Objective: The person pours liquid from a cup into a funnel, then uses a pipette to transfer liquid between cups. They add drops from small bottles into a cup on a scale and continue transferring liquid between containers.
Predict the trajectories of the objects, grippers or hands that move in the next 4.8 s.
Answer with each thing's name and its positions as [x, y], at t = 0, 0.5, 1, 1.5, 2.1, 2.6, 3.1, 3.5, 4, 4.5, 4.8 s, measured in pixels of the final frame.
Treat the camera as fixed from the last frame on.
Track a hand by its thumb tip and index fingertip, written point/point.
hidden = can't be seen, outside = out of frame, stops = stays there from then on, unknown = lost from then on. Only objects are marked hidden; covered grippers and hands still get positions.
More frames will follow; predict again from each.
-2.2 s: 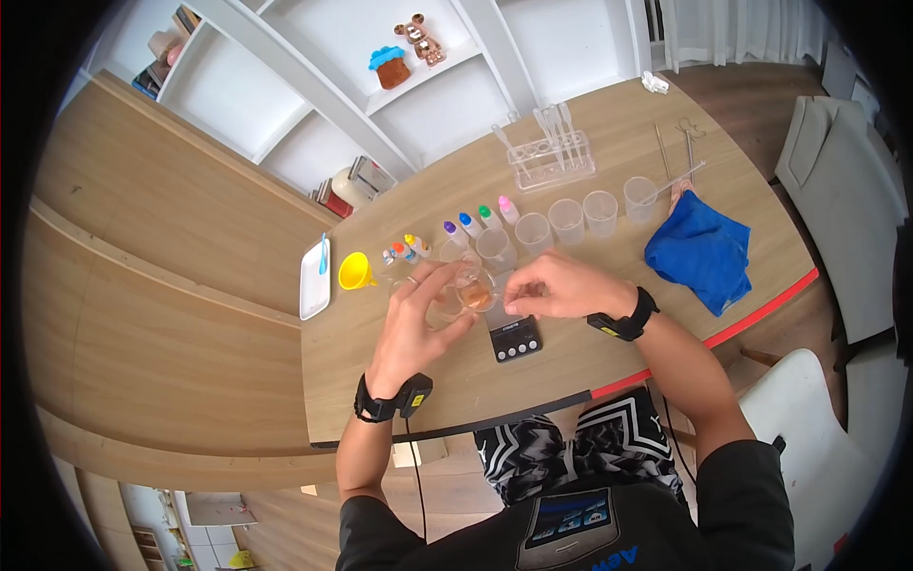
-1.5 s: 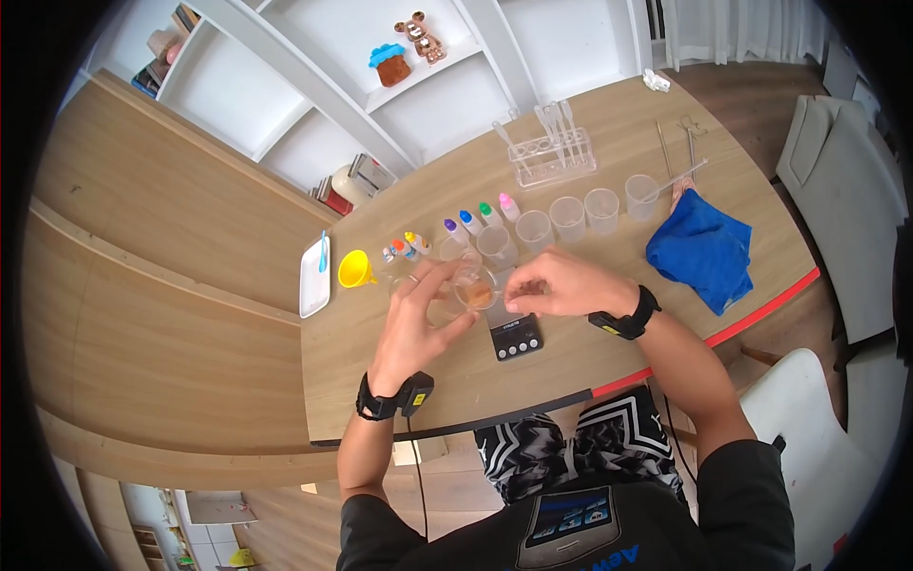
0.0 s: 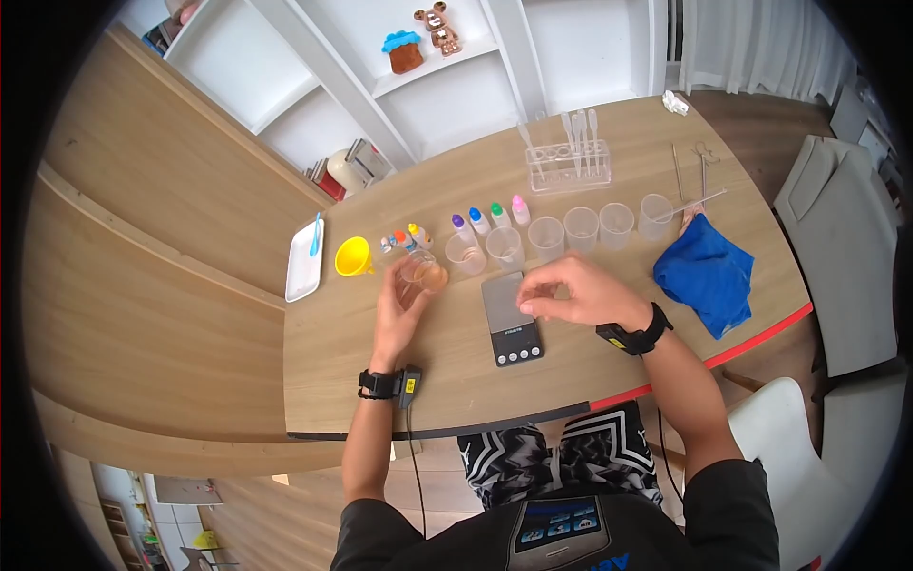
clear test tube: [518, 304] [519, 304] [522, 299] [520, 305] [441, 287] [441, 289] [441, 286] [433, 280] hidden hidden hidden
dropper bottle with green collar: [501, 218] [501, 218] [501, 218] [501, 218] [501, 218] [501, 218] [500, 218] [487, 239] [485, 298] stops
green bottle cap: [496, 208] [496, 208] [496, 208] [496, 208] [496, 208] [496, 208] [496, 207] [475, 222] [469, 288] [467, 293] [463, 297]
left hand: [428, 293]/[412, 256] [418, 313]/[398, 277] [468, 316]/[463, 287] [526, 336]/[534, 292] [446, 302]/[455, 300] [445, 310]/[441, 317] [446, 309]/[443, 316] [446, 306]/[441, 302] [461, 321]/[466, 321] stops
right hand: [527, 310]/[528, 305] [523, 310]/[530, 305] [527, 310]/[530, 302] [529, 316]/[518, 308] [524, 309]/[514, 297] [522, 261]/[518, 258] [491, 214]/[482, 205] [463, 230]/[471, 220] [458, 301]/[461, 291] [466, 304]/[457, 292] [464, 313]/[449, 300]

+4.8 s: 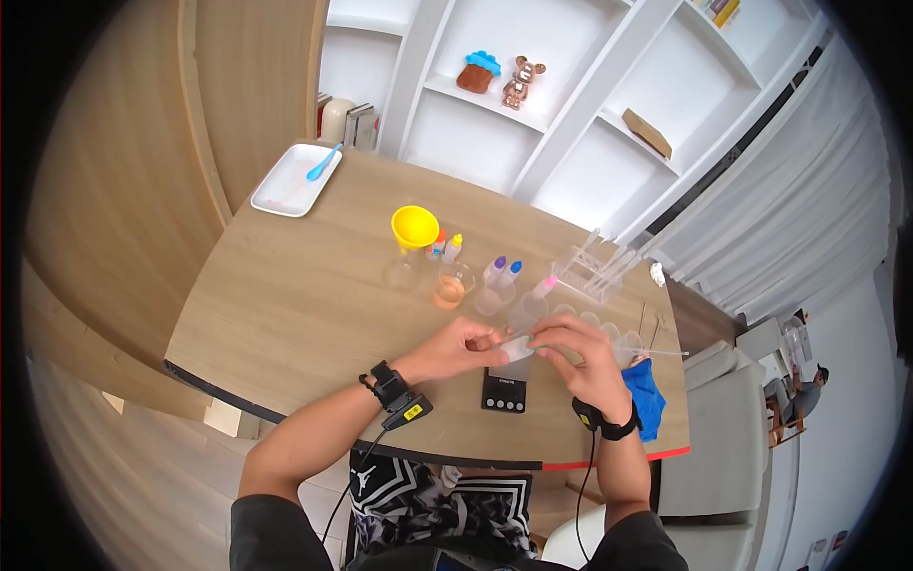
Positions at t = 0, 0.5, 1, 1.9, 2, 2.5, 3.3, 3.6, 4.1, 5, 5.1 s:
dropper bottle with green collar: [516, 348] [517, 350] [518, 348] [519, 352] [521, 352] [563, 334] [557, 338] [529, 356] [522, 354] stops
green bottle cap: [542, 342] [542, 346] [571, 335] [560, 364] [559, 367] [553, 382] [553, 382] [553, 382] [553, 382] [548, 353] [549, 354]
right hand: [536, 355]/[535, 339] [538, 352]/[535, 337] [562, 344]/[563, 330] [522, 366]/[526, 341] [515, 363]/[519, 338] [553, 347]/[560, 319] [543, 353]/[554, 328] [528, 367]/[536, 344] [561, 374]/[569, 358] [547, 361]/[547, 346] [548, 360]/[548, 346]

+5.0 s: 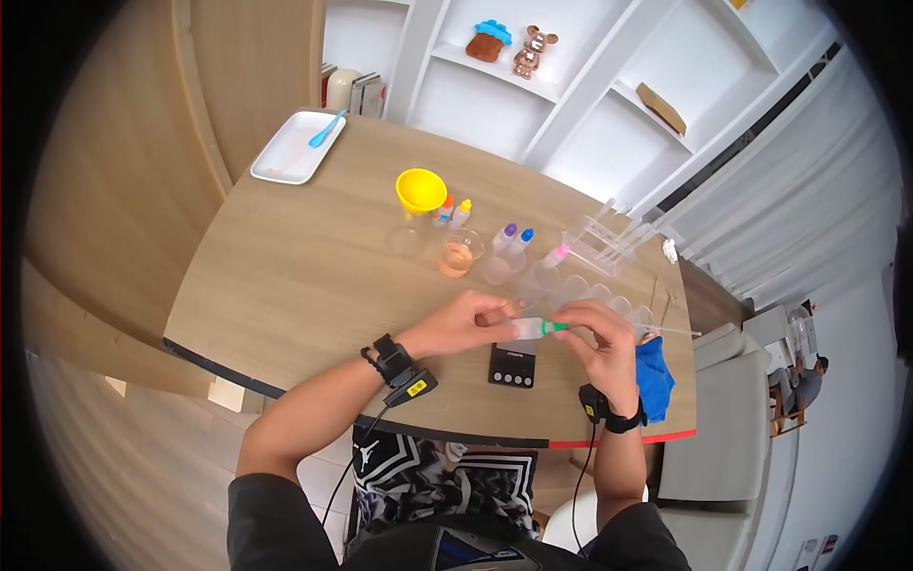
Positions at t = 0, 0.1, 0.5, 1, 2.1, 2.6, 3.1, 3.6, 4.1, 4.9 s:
dropper bottle with green collar: [529, 328] [530, 328] [530, 332] [531, 332] [529, 335] [528, 335] [602, 257] [541, 248] stops
green bottle cap: [559, 327] [561, 328] [557, 332] [557, 333] [556, 337] [555, 337] [627, 256] [552, 239] [549, 246] [549, 246]
right hand: [558, 335]/[559, 319] [560, 335]/[560, 320] [554, 337]/[560, 327] [551, 337]/[556, 330] [548, 341]/[558, 334] [544, 346]/[553, 332] [612, 267]/[618, 256] [553, 246]/[549, 238] [613, 244]/[613, 233] [697, 326]/[687, 327]

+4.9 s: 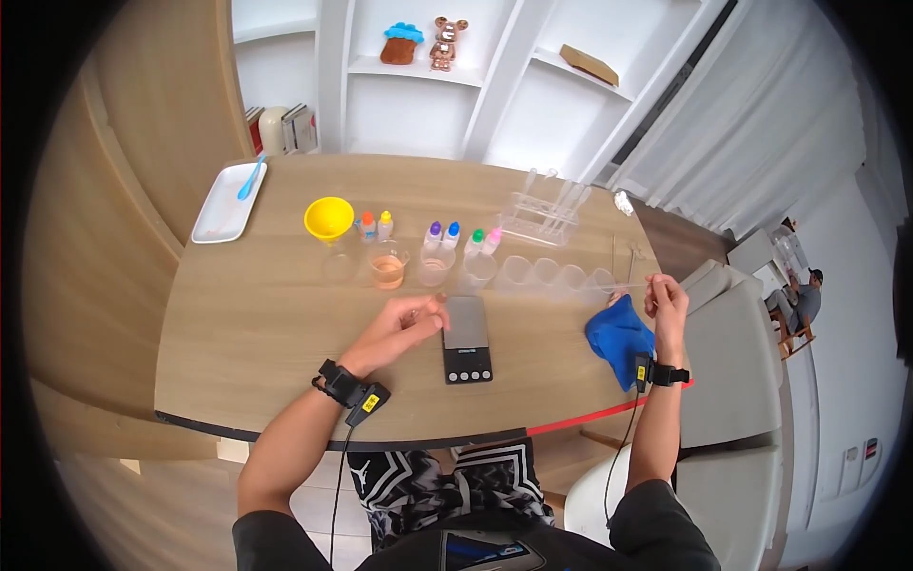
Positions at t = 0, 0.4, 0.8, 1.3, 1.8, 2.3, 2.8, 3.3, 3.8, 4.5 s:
glass stirring rod: [622, 285] [637, 249] [465, 238] [428, 265] [435, 283] hidden hidden hidden hidden hidden
left hand: [442, 321]/[440, 332] [442, 317]/[440, 334] [438, 313]/[440, 332] [427, 307]/[438, 327] stops
right hand: [659, 275]/[648, 278] [721, 248]/[696, 248] [592, 206]/[565, 225] [457, 264]/[464, 257] [454, 277]/[475, 281] [453, 280]/[468, 291] [455, 283]/[475, 299] [457, 290]/[479, 302] stops

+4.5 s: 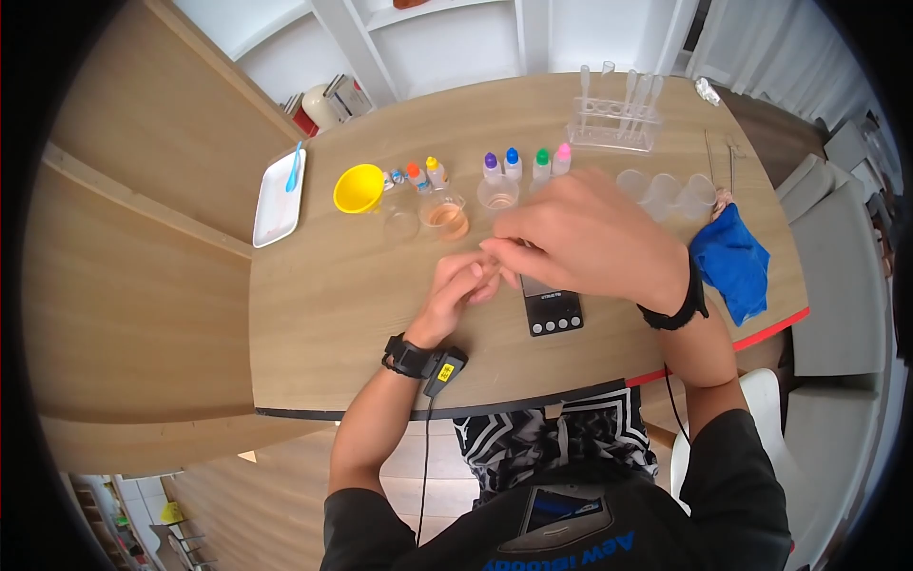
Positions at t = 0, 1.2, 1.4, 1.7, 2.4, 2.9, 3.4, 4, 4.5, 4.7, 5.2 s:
clear test tube: hidden [487, 254] [489, 255] [489, 254] [490, 254] [494, 253] [485, 247] [496, 244] [512, 246] [516, 247] [533, 247]
glass stirring rod: hidden [771, 168] [754, 185] [734, 192] stops
clear plastic cup: [548, 200] [548, 200] [548, 200] [548, 200] [548, 200] [556, 198] [552, 250] stops
left hand: [476, 261]/[507, 280] [474, 256]/[507, 277] [475, 257]/[507, 277] [473, 255]/[506, 276] [475, 257]/[505, 277] [476, 258]/[508, 279] [473, 249]/[495, 268] [487, 251]/[485, 264] [495, 253]/[483, 255] [500, 253]/[484, 248] [512, 253]/[501, 235]
right hand: [501, 245]/[537, 249] [842, 156]/[824, 160] [816, 178]/[802, 184] [781, 174]/[768, 185] [609, 203]/[603, 163] [562, 219]/[547, 167] [566, 277]/[550, 212] [567, 278]/[554, 226] [572, 279]/[559, 227] stops

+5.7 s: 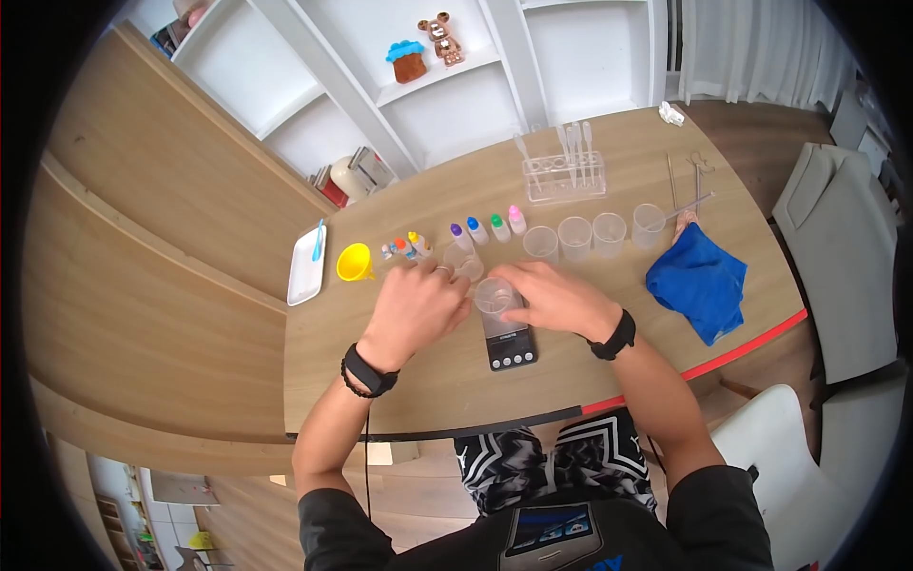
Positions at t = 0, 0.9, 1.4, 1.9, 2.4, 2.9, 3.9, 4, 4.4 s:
clear test tube: [476, 290] [427, 298] hidden hidden hidden hidden hidden hidden hidden
left hand: [462, 299]/[448, 292] [415, 293]/[432, 305] [402, 293]/[426, 305] stops
right hand: [508, 316]/[496, 281] [497, 314]/[485, 270] [492, 348]/[502, 351] [491, 360]/[520, 356] [520, 310]/[533, 331] [515, 332]/[524, 346] [514, 329]/[540, 331] [517, 321]/[548, 324] [515, 323]/[549, 325]

